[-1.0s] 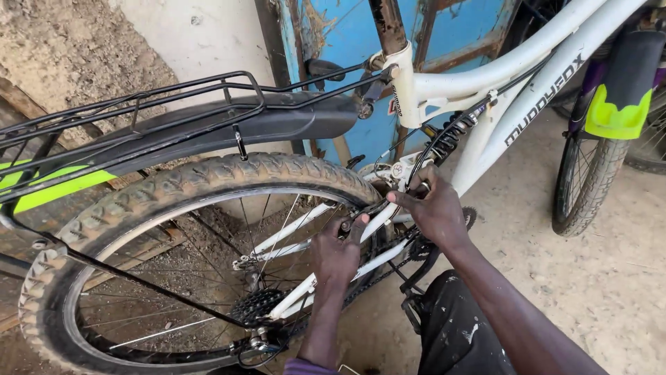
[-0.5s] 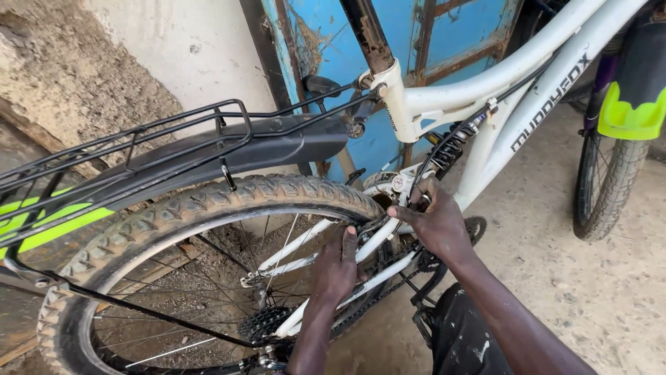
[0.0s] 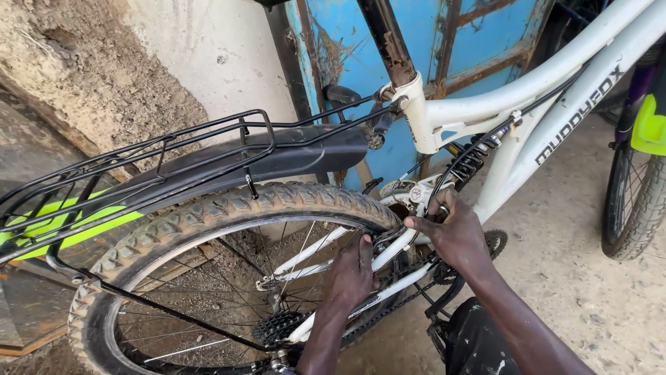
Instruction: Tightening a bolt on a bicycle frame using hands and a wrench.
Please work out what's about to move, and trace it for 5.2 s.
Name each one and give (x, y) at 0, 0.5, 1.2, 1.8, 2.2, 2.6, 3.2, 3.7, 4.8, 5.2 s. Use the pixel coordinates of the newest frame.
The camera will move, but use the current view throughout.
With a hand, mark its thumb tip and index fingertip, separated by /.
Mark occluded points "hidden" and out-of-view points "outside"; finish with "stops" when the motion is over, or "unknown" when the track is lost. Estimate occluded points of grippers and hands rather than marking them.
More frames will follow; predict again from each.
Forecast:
small metal hex wrench: hidden hidden (430, 268) (396, 285) (401, 283) (397, 277) (384, 258) (381, 266) (390, 279) (392, 283)
left hand: (368, 240)/(364, 232) (368, 238)/(377, 267) (378, 245)/(360, 237) (389, 249)/(374, 247) (395, 242)/(370, 269) (393, 241)/(370, 263) (385, 237)/(365, 268) (389, 238)/(375, 271) (388, 242)/(390, 254) (388, 242)/(388, 254)
right hand: (405, 219)/(434, 218) (409, 219)/(430, 215) (435, 269)/(427, 247) (395, 287)/(394, 292) (389, 281)/(388, 277) (384, 268)/(384, 264) (388, 265)/(381, 264) (383, 264)/(380, 261) (378, 269)/(381, 259) (381, 271)/(378, 261)

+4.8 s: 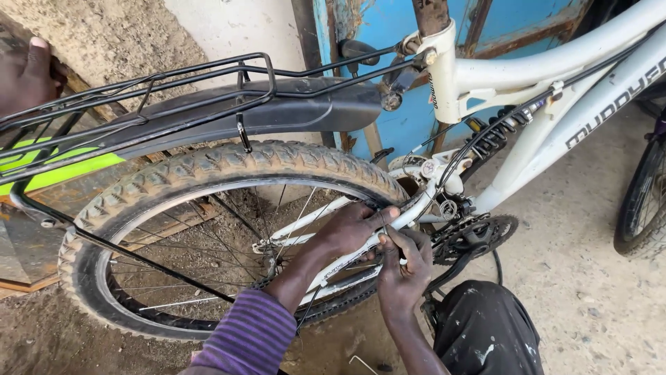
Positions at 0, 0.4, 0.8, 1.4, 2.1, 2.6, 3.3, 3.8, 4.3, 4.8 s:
small metal hex wrench: (395, 250) (397, 254) (395, 242) (386, 231) (402, 247) (402, 249) (416, 215) (426, 191) (429, 194) (435, 197)
left hand: (398, 211)/(398, 224) (398, 211)/(396, 224) (397, 210)/(393, 240) (398, 209)/(361, 230) (397, 208)/(371, 236) (397, 206)/(378, 238) (396, 205)/(382, 229) (381, 220)/(369, 211) (376, 222)/(371, 208) (375, 221)/(366, 202)
right hand: (384, 239)/(388, 229) (387, 241)/(385, 231) (397, 248)/(395, 236) (391, 239)/(388, 228) (383, 230)/(382, 226) (383, 237)/(383, 225) (403, 197)/(401, 186) (401, 204)/(406, 191) (403, 208)/(408, 187) (404, 207)/(406, 171)

